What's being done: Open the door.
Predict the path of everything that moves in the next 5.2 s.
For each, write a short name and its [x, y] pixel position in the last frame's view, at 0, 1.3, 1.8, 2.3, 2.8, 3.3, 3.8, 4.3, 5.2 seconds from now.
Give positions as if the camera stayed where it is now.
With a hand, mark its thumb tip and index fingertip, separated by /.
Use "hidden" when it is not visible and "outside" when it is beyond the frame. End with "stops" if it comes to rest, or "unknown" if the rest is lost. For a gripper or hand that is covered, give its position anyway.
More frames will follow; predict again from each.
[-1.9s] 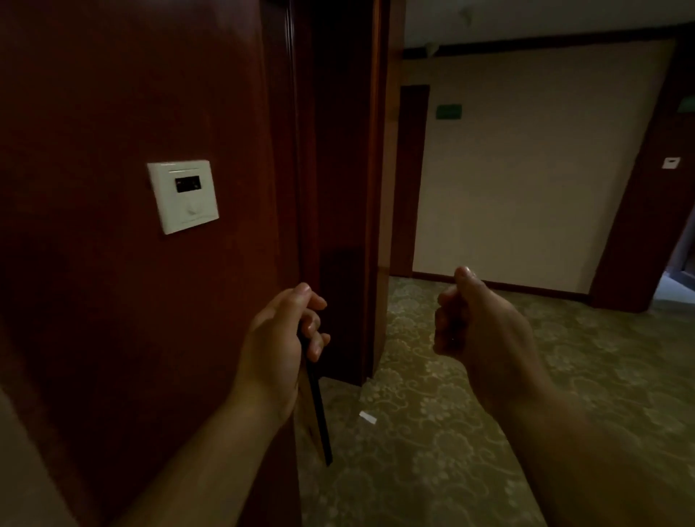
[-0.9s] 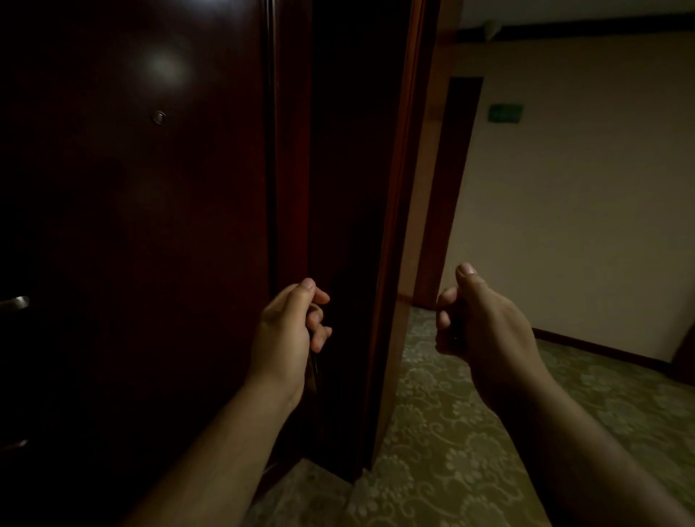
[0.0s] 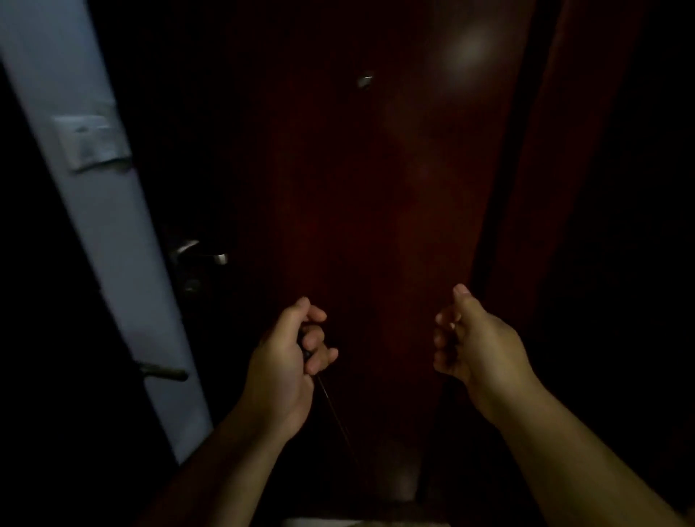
dark red wooden door: [326, 239] [292, 198] [305, 195] [322, 187] [355, 181] [379, 176] [396, 177] [404, 180] [407, 178]
wooden Do Not Disturb door hanger: [331, 407] [261, 303] [259, 278] [264, 245] [297, 225] [321, 211] [334, 208] [345, 204] hidden
wooden door hanger: [328, 407] [259, 304] [257, 279] [263, 245] [296, 225] [320, 210] [333, 207] [344, 204] hidden
left hand: [303, 300]/[323, 319] [210, 238]/[229, 257] [236, 221]/[243, 234] [265, 201]/[267, 208] [308, 188]/[309, 198] [339, 182]/[339, 188] [358, 182]/[358, 187] [369, 179]/[368, 187] [382, 176]/[382, 187]
right hand: [460, 284]/[438, 316] [285, 215]/[272, 235] [280, 208]/[275, 223] [285, 201]/[280, 211] [322, 191]/[316, 201] [350, 185]/[345, 193] [367, 184]/[362, 187] [373, 183]/[371, 186] [386, 183]/[384, 187]

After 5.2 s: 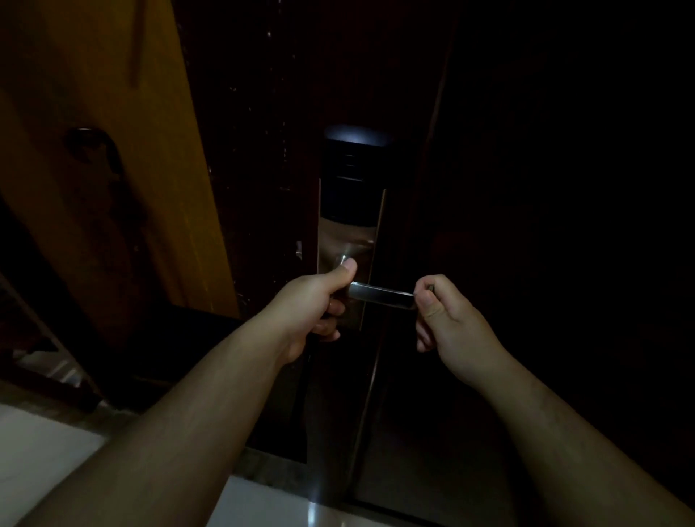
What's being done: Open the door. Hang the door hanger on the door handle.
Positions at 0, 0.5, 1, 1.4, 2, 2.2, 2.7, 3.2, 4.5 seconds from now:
dark red wooden door: [500, 250] [511, 257] [516, 272] [500, 301] stops
wooden Do Not Disturb door hanger: hidden hidden [312, 446] [342, 484] [374, 510] [381, 459] [385, 363] [441, 337] [341, 330]
wooden door hanger: hidden hidden [307, 448] [338, 513] outside outside [290, 404] [314, 399] [250, 408]
left hand: [356, 260]/[361, 290] [355, 258]/[361, 286] [291, 313]/[304, 329] [230, 359]/[261, 402] [223, 407]/[269, 446] [246, 360]/[284, 393] [252, 294]/[290, 301] [287, 297]/[306, 314] [234, 317]/[251, 330]
right hand: [417, 288]/[408, 301] [418, 287]/[404, 290] [431, 296]/[435, 295] [377, 465]/[373, 408] outside/[374, 454] [390, 517]/[385, 417] [386, 425]/[411, 349] [425, 388]/[467, 322] [363, 338]/[355, 333]

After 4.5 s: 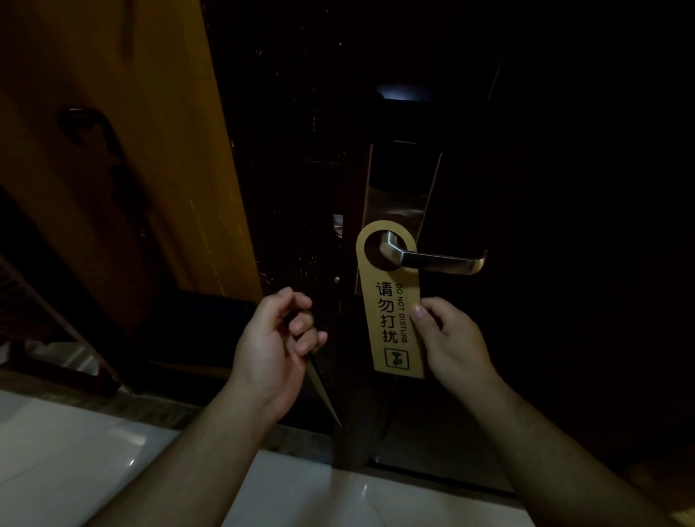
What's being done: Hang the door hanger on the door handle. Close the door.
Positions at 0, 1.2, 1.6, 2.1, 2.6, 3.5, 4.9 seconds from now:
dark red wooden door: [521, 250] [556, 236] [553, 231] [550, 211] [507, 204] [493, 194] outside
wooden door hanger: [317, 380] [348, 362] [363, 343] [381, 350] [419, 345] [440, 384] outside
left hand: [290, 292]/[309, 305] [373, 242]/[402, 282] [392, 236]/[407, 258] [395, 229]/[404, 249] [405, 223]/[413, 250] [415, 250]/[420, 282] unknown
right hand: [414, 307]/[406, 303] [478, 255]/[460, 252] [476, 253]/[458, 255] [473, 246]/[458, 263] [481, 252]/[467, 276] [505, 268]/[499, 293] outside

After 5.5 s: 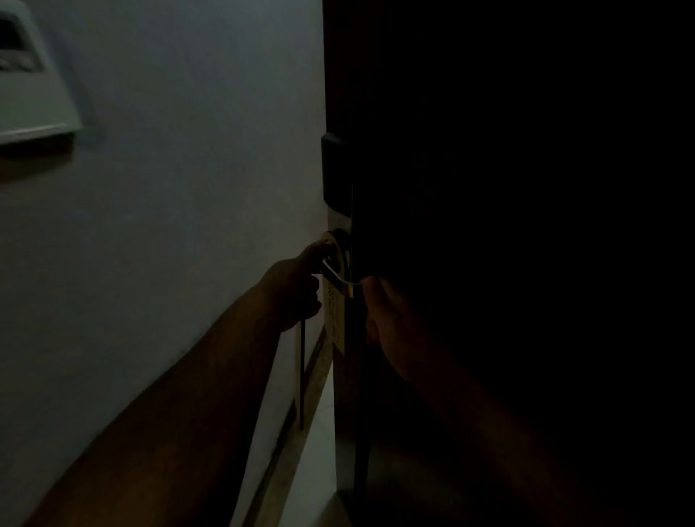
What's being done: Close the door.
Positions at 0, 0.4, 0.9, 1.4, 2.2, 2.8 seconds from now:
dark red wooden door: [505, 250] [414, 296] [360, 408] outside hidden hidden
wooden door hanger: [300, 364] [205, 453] outside outside hidden hidden
left hand: [330, 243]/[331, 268] [224, 296]/[243, 308] [47, 422]/[45, 446] outside unknown
right hand: [361, 273]/[358, 300] [291, 339]/[285, 336] [113, 487]/[113, 480] outside unknown

